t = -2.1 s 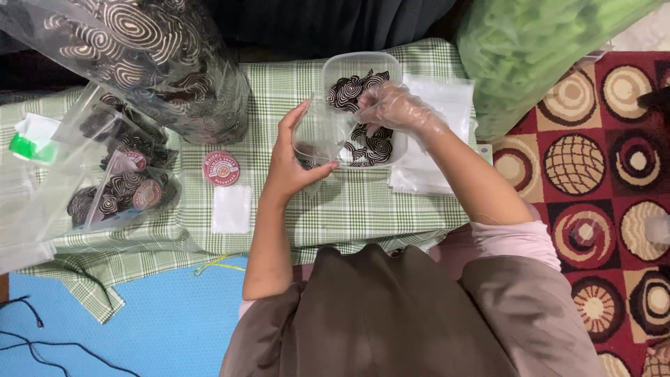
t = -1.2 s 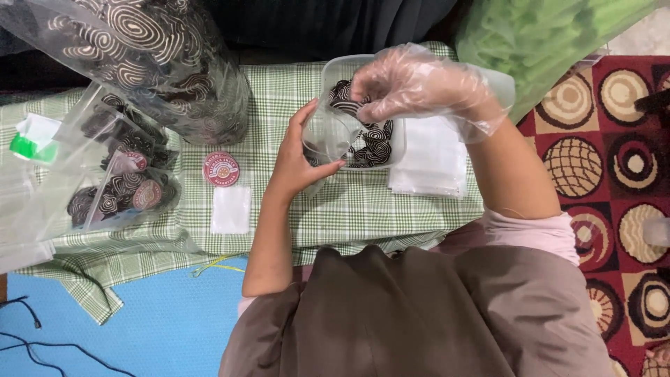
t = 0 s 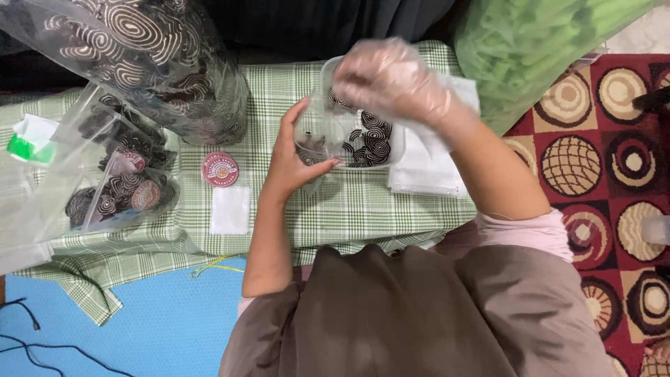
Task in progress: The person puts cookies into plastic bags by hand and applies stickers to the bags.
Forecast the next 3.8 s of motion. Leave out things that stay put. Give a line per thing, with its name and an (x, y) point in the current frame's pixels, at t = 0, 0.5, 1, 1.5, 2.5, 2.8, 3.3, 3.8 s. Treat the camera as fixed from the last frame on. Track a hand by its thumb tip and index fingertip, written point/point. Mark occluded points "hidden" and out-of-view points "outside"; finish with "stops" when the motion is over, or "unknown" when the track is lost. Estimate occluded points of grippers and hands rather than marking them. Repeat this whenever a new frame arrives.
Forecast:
clear plastic bag: (320, 139) (306, 140) (307, 141) (308, 140) stops
bunch of dark spiral cookies: (339, 99) (334, 100) (341, 129) (345, 129) (314, 126) hidden hidden hidden
left hand: (341, 166)/(306, 100) (329, 167)/(291, 105) (332, 166)/(292, 110) (333, 166)/(292, 109) (340, 164)/(304, 107) stops
right hand: (335, 90)/(338, 87) (341, 104)/(337, 88) (333, 147)/(340, 124) (350, 126)/(340, 127) (328, 134)/(316, 121) (323, 108)/(317, 103) (350, 139)/(360, 123) (352, 128)/(354, 131)

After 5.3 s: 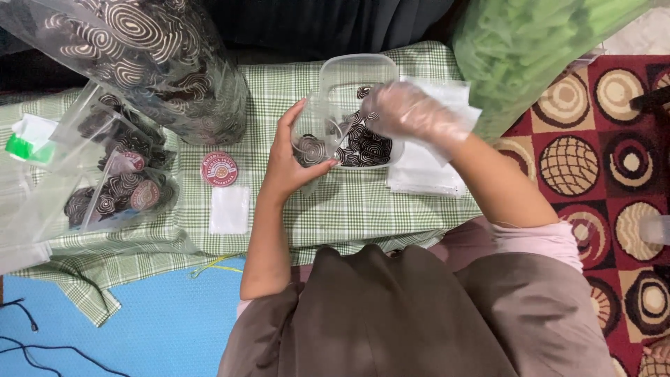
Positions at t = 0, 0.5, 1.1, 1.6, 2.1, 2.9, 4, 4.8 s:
clear plastic bag: (316, 138) (314, 138) (318, 140) (320, 140) (318, 143) (313, 152) (312, 147) (317, 152)
bunch of dark spiral cookies: hidden (362, 131) (383, 111) (339, 123) (319, 128) (312, 139) (316, 144) (320, 144)
left hand: (340, 163)/(304, 107) (341, 164)/(304, 105) (341, 165)/(307, 108) (341, 168)/(307, 104) (344, 165)/(308, 106) (267, 155)/(274, 156) (266, 162)/(266, 162) (348, 188)/(284, 109)
right hand: (366, 111)/(369, 110) (369, 112)/(380, 107) (381, 103)/(382, 111) (347, 106)/(343, 108) (324, 121)/(330, 128) (309, 131)/(307, 133) (324, 151)/(316, 124) (311, 155)/(307, 141)

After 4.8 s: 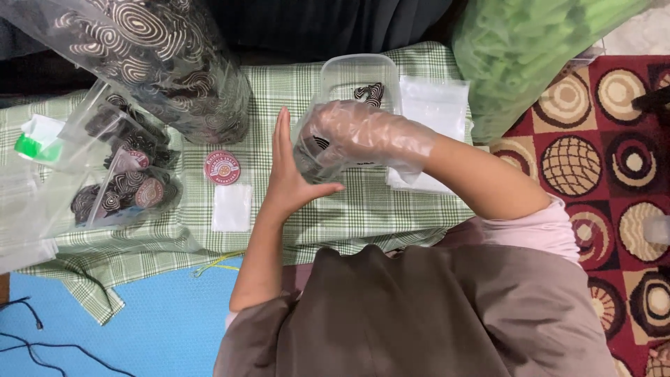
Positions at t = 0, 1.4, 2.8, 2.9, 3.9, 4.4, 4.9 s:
dark spiral cookie: hidden hidden hidden (364, 112) (366, 116) (374, 91) (329, 126)
left hand: (348, 186)/(285, 109) (341, 175)/(302, 113) (342, 176)/(305, 108) (342, 176)/(305, 107) (343, 172)/(304, 111) (341, 175)/(306, 106) (343, 172)/(307, 111)
right hand: (311, 153)/(307, 139) (363, 141)/(362, 137) (330, 95)/(331, 90) (341, 85)/(344, 80) (366, 121)/(368, 117) (373, 108)/(362, 85) (325, 133)/(316, 119)

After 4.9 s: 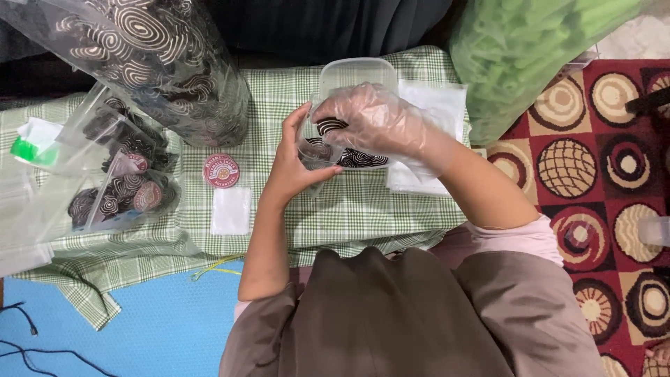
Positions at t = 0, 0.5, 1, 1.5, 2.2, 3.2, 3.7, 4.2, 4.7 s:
clear plastic bag: (320, 143) (303, 141) (288, 139) (286, 138) (286, 126) (284, 127) (270, 119) (319, 128) (334, 127)
dark spiral cookie: (331, 126) (300, 141) hidden hidden hidden hidden hidden hidden hidden
left hand: (344, 172)/(308, 111) (333, 164)/(285, 110) (253, 136)/(253, 125) (292, 163)/(263, 143) (311, 165)/(266, 126) (301, 145)/(279, 120) (279, 151)/(257, 120) (279, 139)/(299, 114) (273, 197)/(298, 153)
right hand: (327, 133)/(318, 119) (330, 117)/(331, 111) (316, 137)/(318, 140) (317, 103)/(317, 115) (370, 157)/(348, 128) (352, 148)/(357, 139) (310, 121)/(308, 116) (362, 145)/(360, 153) (362, 153)/(359, 155)

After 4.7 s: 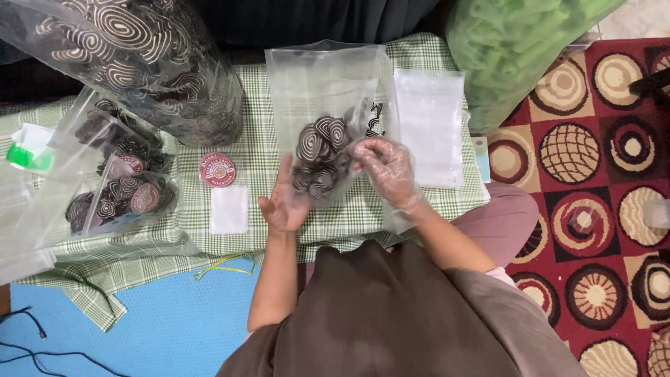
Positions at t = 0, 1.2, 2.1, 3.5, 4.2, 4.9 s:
clear plastic bag: (325, 124) (315, 147) (280, 144) (292, 134) (301, 130) (301, 129)
bunch of dark spiral cookies: hidden hidden hidden (360, 111) (333, 92) (335, 101)
left hand: (266, 196)/(291, 151) (251, 163)/(260, 154) (246, 144)/(250, 141) (260, 117)/(270, 118) (271, 117)/(276, 115) (273, 116)/(278, 114)
right hand: (353, 149)/(350, 151) (355, 118)/(350, 117) (342, 117)/(335, 111) (346, 121)/(354, 118) (340, 81)/(335, 76) (335, 95)/(337, 89)

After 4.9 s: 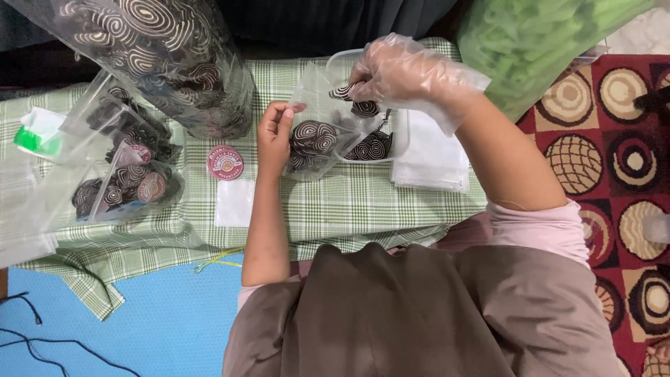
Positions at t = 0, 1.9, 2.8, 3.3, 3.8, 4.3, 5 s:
bunch of dark spiral cookies: hidden hidden (364, 107) (366, 107) (370, 103) (331, 93) hidden
left hand: (291, 112)/(296, 111) (289, 116)/(293, 114) (279, 113)/(288, 114) (278, 112)/(287, 114) (281, 113)/(289, 113) (285, 114)/(290, 113) (278, 116)/(283, 115)
right hand: (356, 94)/(358, 89) (337, 113)/(330, 113) (348, 118)/(351, 119) (355, 108)/(344, 116) (363, 105)/(367, 107) (337, 95)/(346, 83) (319, 111)/(306, 100)

